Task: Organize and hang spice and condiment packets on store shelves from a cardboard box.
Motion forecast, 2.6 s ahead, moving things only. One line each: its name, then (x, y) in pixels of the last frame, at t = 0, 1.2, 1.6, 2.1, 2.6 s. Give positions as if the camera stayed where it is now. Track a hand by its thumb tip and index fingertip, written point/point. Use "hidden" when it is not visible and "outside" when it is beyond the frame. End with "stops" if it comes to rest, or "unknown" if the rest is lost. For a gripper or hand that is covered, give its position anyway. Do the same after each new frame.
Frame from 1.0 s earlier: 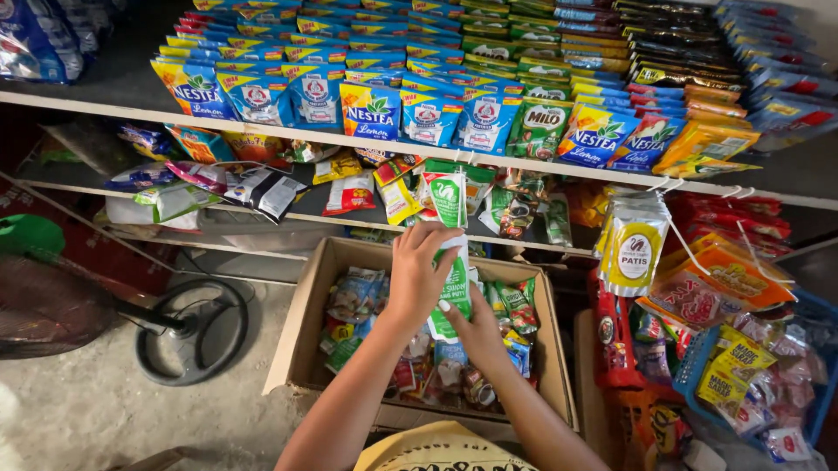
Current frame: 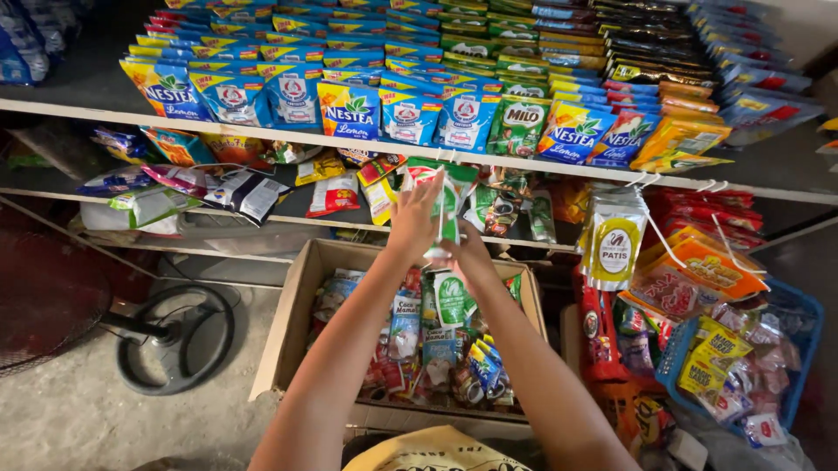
green and white condiment pouch: (441, 216) (419, 211) stops
green and white condiment pouch: hidden (364, 403) (370, 404) (367, 355) (424, 306)
left hand: (442, 217)/(441, 174) (349, 398)/(350, 387) (364, 400)/(364, 397) (354, 349)/(360, 339) (422, 286)/(422, 267)
right hand: (440, 238)/(447, 221) (375, 394)/(365, 384) (368, 399)/(365, 394) (375, 368)/(373, 345) (420, 347)/(426, 316)

